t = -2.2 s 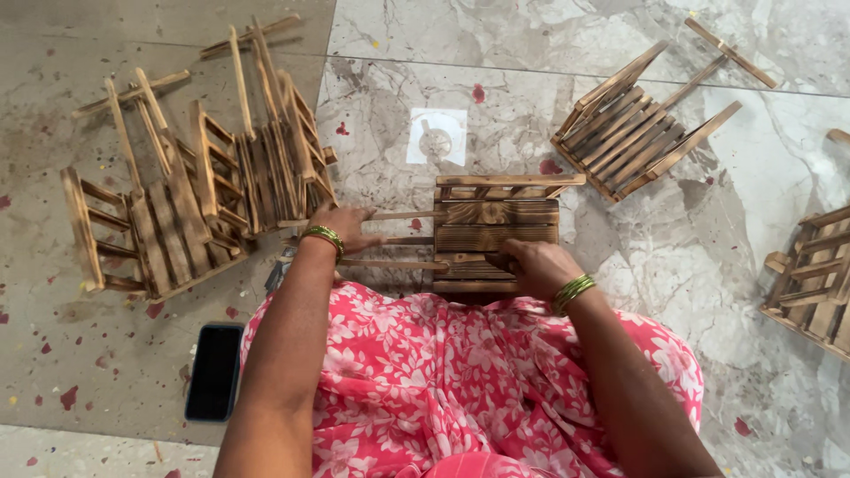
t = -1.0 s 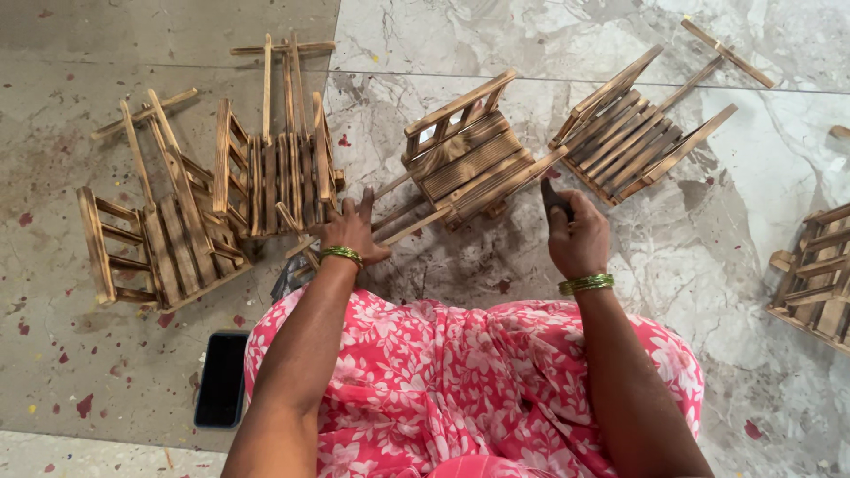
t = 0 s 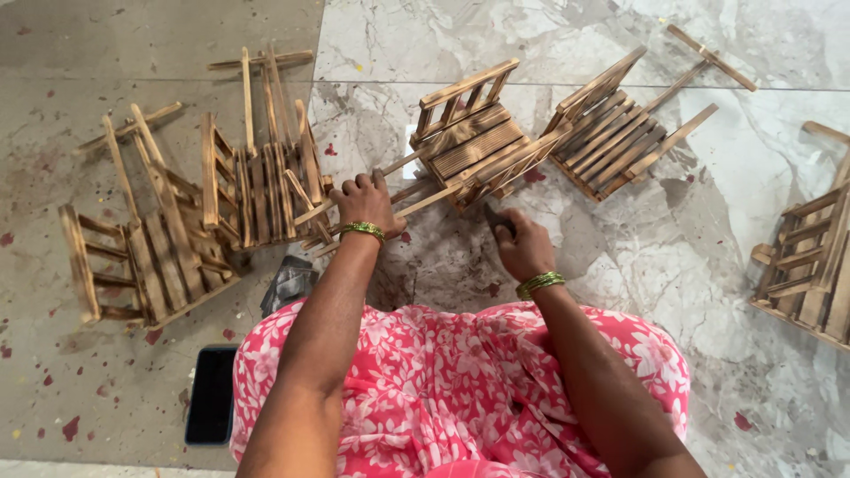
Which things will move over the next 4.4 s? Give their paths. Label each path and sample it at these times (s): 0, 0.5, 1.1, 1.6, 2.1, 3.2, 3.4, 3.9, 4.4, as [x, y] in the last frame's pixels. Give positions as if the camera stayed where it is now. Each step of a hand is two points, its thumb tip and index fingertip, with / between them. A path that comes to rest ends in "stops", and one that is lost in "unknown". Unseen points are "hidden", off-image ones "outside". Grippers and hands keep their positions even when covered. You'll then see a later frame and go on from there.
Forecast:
miniature wooden bullock cart: [470, 151] [470, 146] [485, 158] [485, 163] stops
small piece of sandpaper: [495, 218] [498, 220] [490, 221] [481, 238] [496, 206] [492, 241] [502, 208] [496, 228] [464, 295]
left hand: [401, 225]/[373, 170] [402, 206]/[377, 154] [481, 259]/[428, 213] [439, 277]/[430, 274] [448, 270]/[441, 260] [450, 275]/[442, 260] [448, 275]/[441, 260] stops
right hand: [500, 228]/[500, 216] [501, 231]/[502, 220] [497, 235]/[490, 226] [492, 250]/[485, 253] [509, 215]/[496, 213] [501, 247]/[496, 245] [516, 216]/[502, 219] [506, 240]/[500, 237] [468, 306]/[467, 298]

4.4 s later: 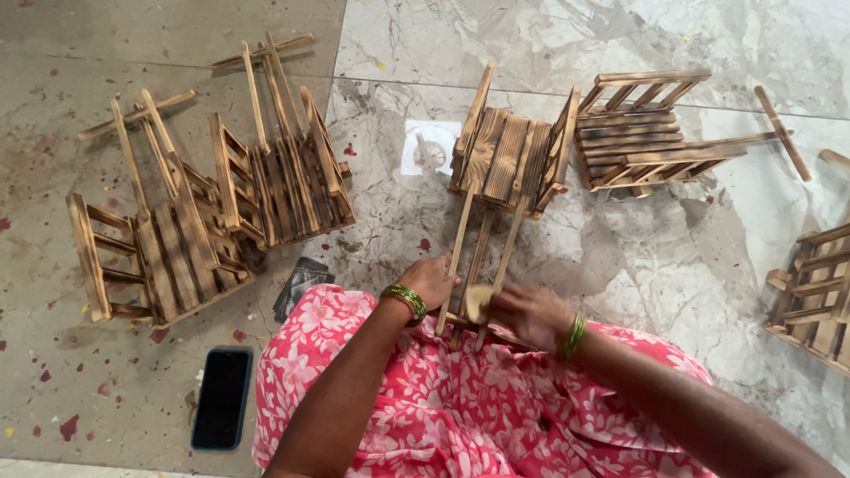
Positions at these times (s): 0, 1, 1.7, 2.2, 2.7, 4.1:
small piece of sandpaper: [478, 301] [513, 251] [450, 269] [448, 259] [446, 256] [465, 235]
left hand: [457, 279]/[449, 258] [461, 302]/[440, 270] [449, 350]/[434, 313] [445, 275]/[425, 243] [441, 257]/[429, 273] [438, 316]/[442, 284]
right hand: [482, 313]/[481, 304] [531, 254]/[515, 242] [464, 290]/[459, 287] [476, 286]/[453, 276] [465, 289]/[452, 276] [473, 237]/[458, 237]

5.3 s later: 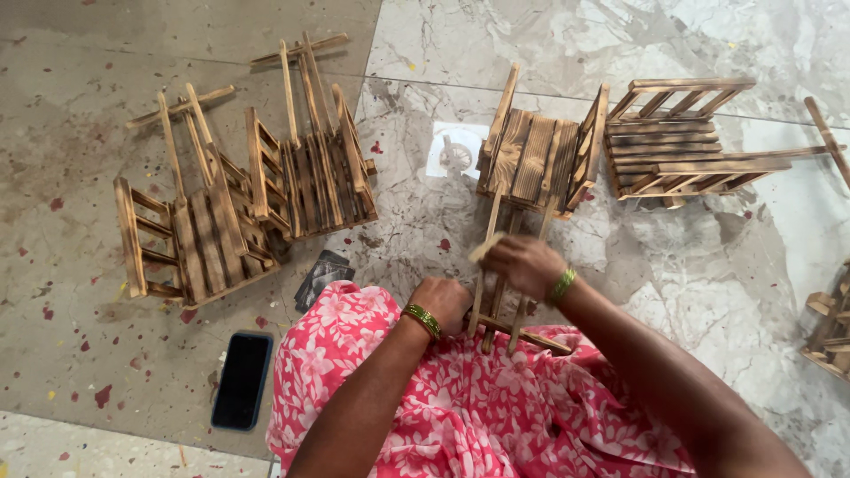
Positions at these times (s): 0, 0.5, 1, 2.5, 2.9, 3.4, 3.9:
small piece of sandpaper: [485, 248] [480, 264] [495, 203] [480, 288] [504, 204] [508, 219] [512, 234]
left hand: [462, 317]/[455, 312] [463, 311]/[460, 311] [463, 310]/[459, 312] [469, 343]/[464, 276] [468, 350]/[470, 283] [474, 343]/[468, 264] [469, 347]/[474, 266]
right hand: [488, 265]/[479, 261] [488, 272]/[480, 275] [498, 212]/[492, 213] [483, 314]/[474, 296] [503, 215]/[499, 207] [510, 279]/[490, 282] [519, 237]/[520, 245]

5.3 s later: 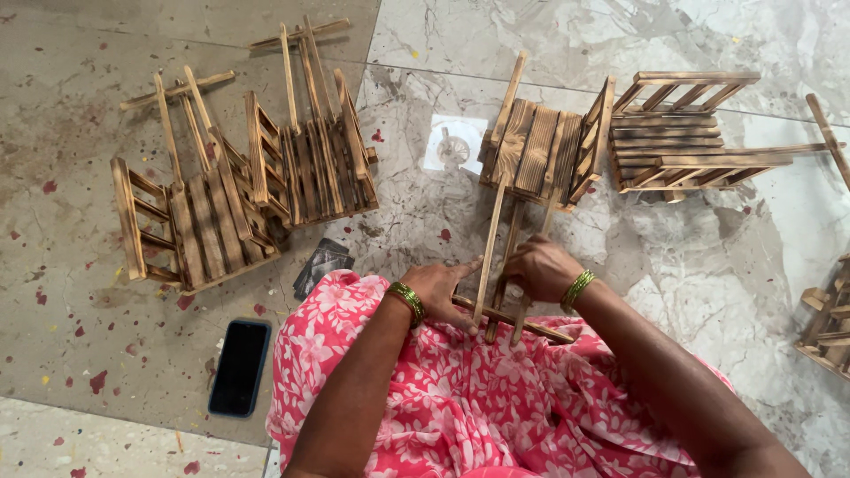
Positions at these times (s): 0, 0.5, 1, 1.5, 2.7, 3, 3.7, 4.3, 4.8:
miniature wooden bullock cart: [535, 163] [534, 163] [535, 163] [530, 160] [537, 161] [538, 158] [543, 149] [538, 138] [524, 132]
small piece of sandpaper: hidden hidden hidden hidden [553, 221] [546, 230] [527, 252] [573, 250] [516, 251]
left hand: [470, 338]/[476, 256] [469, 337]/[474, 260] [471, 336]/[476, 259] [471, 336]/[477, 254] [483, 334]/[484, 257] [484, 334]/[485, 257] [488, 311]/[468, 288] [476, 271]/[473, 239] [404, 198]/[408, 193]
right hand: [502, 280]/[501, 282] [531, 204]/[535, 215] [509, 240]/[512, 246] [496, 297]/[495, 298] [555, 216]/[544, 212] [534, 300]/[525, 306] [530, 254]/[521, 249] [574, 259]/[576, 248] [522, 254]/[518, 246]

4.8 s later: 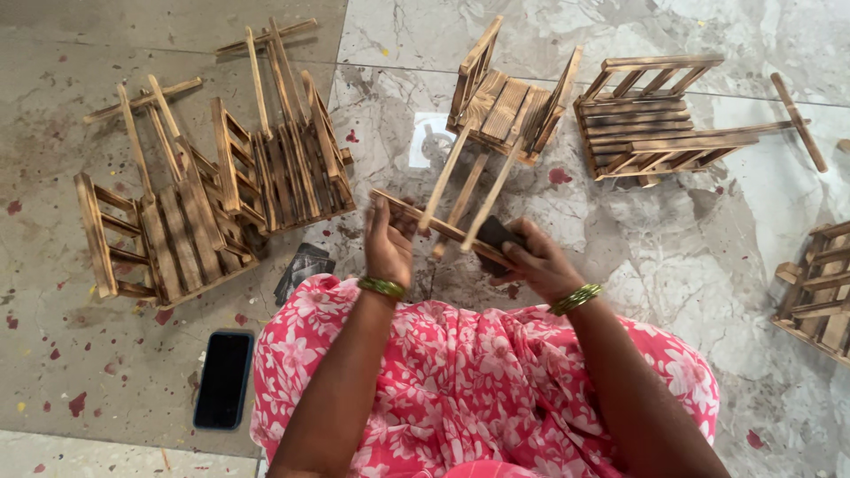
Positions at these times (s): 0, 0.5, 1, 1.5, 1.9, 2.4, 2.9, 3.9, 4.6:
small piece of sandpaper: [497, 244] [475, 225] [442, 247] [461, 257] [456, 253] [462, 253] [466, 253] [491, 256] [495, 260]
left hand: [381, 197]/[387, 192] [402, 223]/[409, 209] [409, 220]/[416, 204] [420, 223]/[418, 213] [425, 228]/[421, 221] [431, 229]/[427, 220] stops
right hand: [503, 247]/[498, 239] [496, 243]/[482, 234] [466, 260]/[447, 257] [481, 269]/[460, 272] [478, 266]/[457, 268] [487, 263]/[464, 268] [487, 268]/[468, 268] [506, 263]/[493, 254] [508, 263]/[495, 253]

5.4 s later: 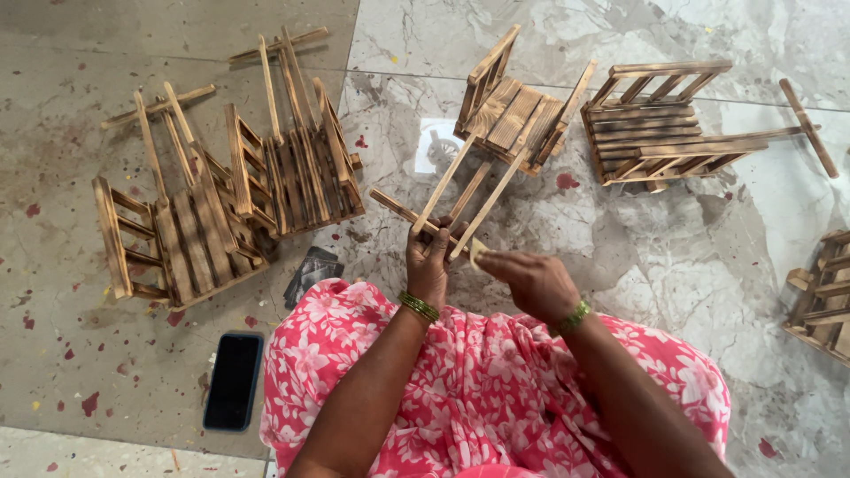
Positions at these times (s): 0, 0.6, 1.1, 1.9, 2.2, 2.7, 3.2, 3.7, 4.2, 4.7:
small piece of sandpaper: [477, 252] [492, 268] [494, 267] [498, 271] [493, 264] [504, 263] [504, 260] [503, 261] [496, 267] [492, 266]
left hand: [443, 230]/[438, 220] [446, 230]/[441, 220] [446, 233]/[441, 223] [453, 234]/[450, 223] [452, 235]/[448, 227] [452, 235]/[447, 226] [450, 235]/[444, 225] [452, 238]/[446, 228] stops
right hand: [505, 261]/[476, 262] [501, 300]/[482, 289] [499, 300]/[485, 291] [499, 304]/[488, 298] [493, 295]/[480, 293] [512, 286]/[493, 287] [512, 292]/[500, 279] [511, 286]/[498, 279] [506, 278]/[486, 281] [507, 274]/[483, 278]

